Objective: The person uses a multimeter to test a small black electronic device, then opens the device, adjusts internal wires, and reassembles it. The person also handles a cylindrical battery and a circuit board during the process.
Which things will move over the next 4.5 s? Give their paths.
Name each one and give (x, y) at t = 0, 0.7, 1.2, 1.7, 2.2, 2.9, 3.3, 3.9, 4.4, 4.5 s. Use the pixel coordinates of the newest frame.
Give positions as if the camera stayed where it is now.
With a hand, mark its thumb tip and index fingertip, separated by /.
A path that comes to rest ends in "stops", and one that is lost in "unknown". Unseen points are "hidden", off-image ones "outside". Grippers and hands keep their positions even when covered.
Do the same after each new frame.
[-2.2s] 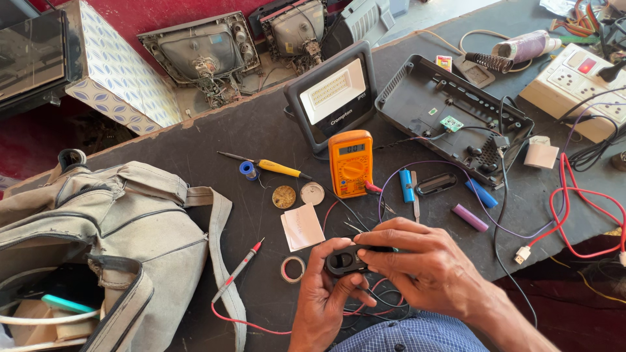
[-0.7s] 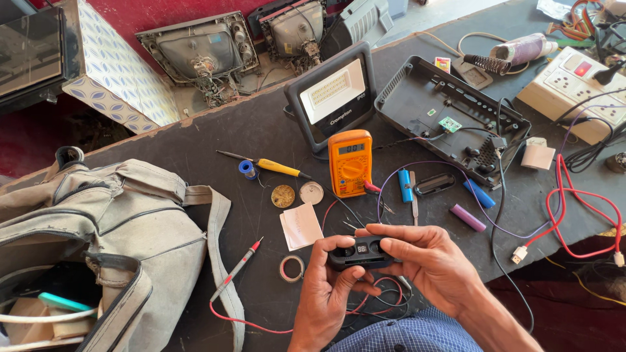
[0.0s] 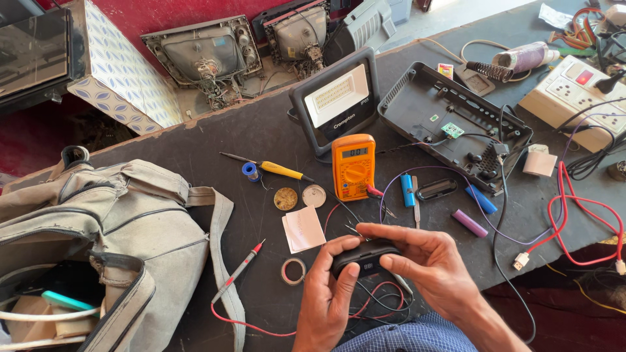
black earbud charging case body: (364, 260) (325, 308) (298, 300) (315, 299) (331, 304) (345, 303) (334, 282) (347, 251) stops
black earbud case lid: (435, 190) (435, 190) (435, 190) (435, 190) (435, 190) (435, 190) (433, 194) (413, 230) (382, 247) (383, 247)
left hand: (355, 261)/(358, 242) (312, 301)/(317, 292) (278, 289)/(289, 286) (295, 287)/(309, 286) (309, 287)/(326, 289) (324, 281)/(342, 285) (311, 271)/(328, 268) (323, 251)/(341, 230) (329, 251)/(341, 224) (330, 252)/(340, 225)
right hand: (384, 264)/(370, 231) (365, 292)/(354, 274) (463, 243)/(454, 240) (447, 264)/(438, 262) (404, 288)/(398, 271) (404, 259)/(399, 232) (435, 203)/(428, 183) (428, 227)/(398, 205) (396, 242)/(376, 213) (394, 242)/(373, 209)

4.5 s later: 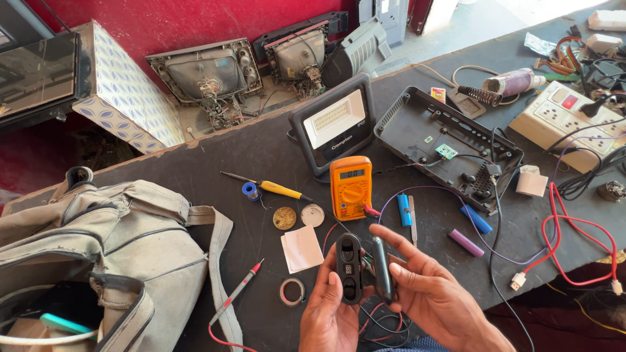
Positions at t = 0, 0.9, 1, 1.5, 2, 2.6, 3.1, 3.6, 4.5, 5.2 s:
black earbud charging case body: (349, 269) (359, 286) (362, 289) (364, 298) (361, 297) (358, 291) (356, 287) (351, 293) (357, 310) (375, 299)
black earbud case lid: (382, 269) (373, 261) (370, 265) (361, 272) (360, 274) (357, 275) (355, 269) (352, 285) (363, 325) (379, 312)
left hand: (330, 273)/(340, 245) (370, 303)/(327, 263) (373, 304)/(330, 266) (375, 309)/(332, 271) (375, 312)/(330, 270) (374, 306)/(330, 266) (375, 302)/(339, 258) (372, 303)/(341, 265) (361, 338)/(344, 288) (371, 329)/(352, 276)
right hand: (393, 264)/(372, 230) (396, 267)/(395, 258) (387, 267)/(384, 255) (385, 278)/(381, 257) (384, 283)/(379, 259) (383, 291)/(374, 265) (382, 284)/(373, 262) (381, 303)/(366, 278) (389, 335)/(384, 266) (399, 320)/(391, 266)

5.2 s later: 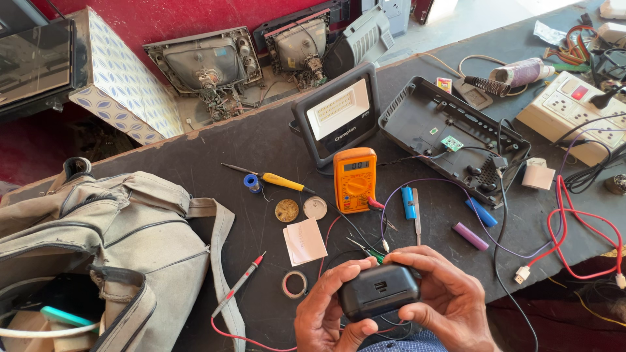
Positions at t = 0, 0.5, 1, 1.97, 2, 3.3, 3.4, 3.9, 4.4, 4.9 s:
black earbud charging case body: (379, 290) (381, 291) (385, 291) (382, 300) (382, 300) (376, 299) (377, 299) (388, 300) stops
black earbud case lid: (384, 304) (386, 302) (388, 295) (382, 286) (383, 286) (377, 285) (375, 282) (386, 271) (379, 269) (390, 263)
left hand: (377, 321)/(356, 267) (383, 319)/(360, 267) (390, 313)/(368, 264) (390, 322)/(365, 273) (390, 322)/(365, 274) (386, 317)/(339, 250) (388, 318)/(340, 250) (393, 326)/(363, 263) (391, 319)/(374, 286) (384, 307)/(361, 264)
right hand: (404, 312)/(395, 257) (403, 306)/(392, 261) (397, 306)/(390, 265) (392, 324)/(389, 271) (393, 323)/(389, 272) (392, 290)/(380, 271) (391, 278)/(383, 268) (404, 251)/(383, 264) (398, 259)/(383, 269) (415, 259)/(402, 256)

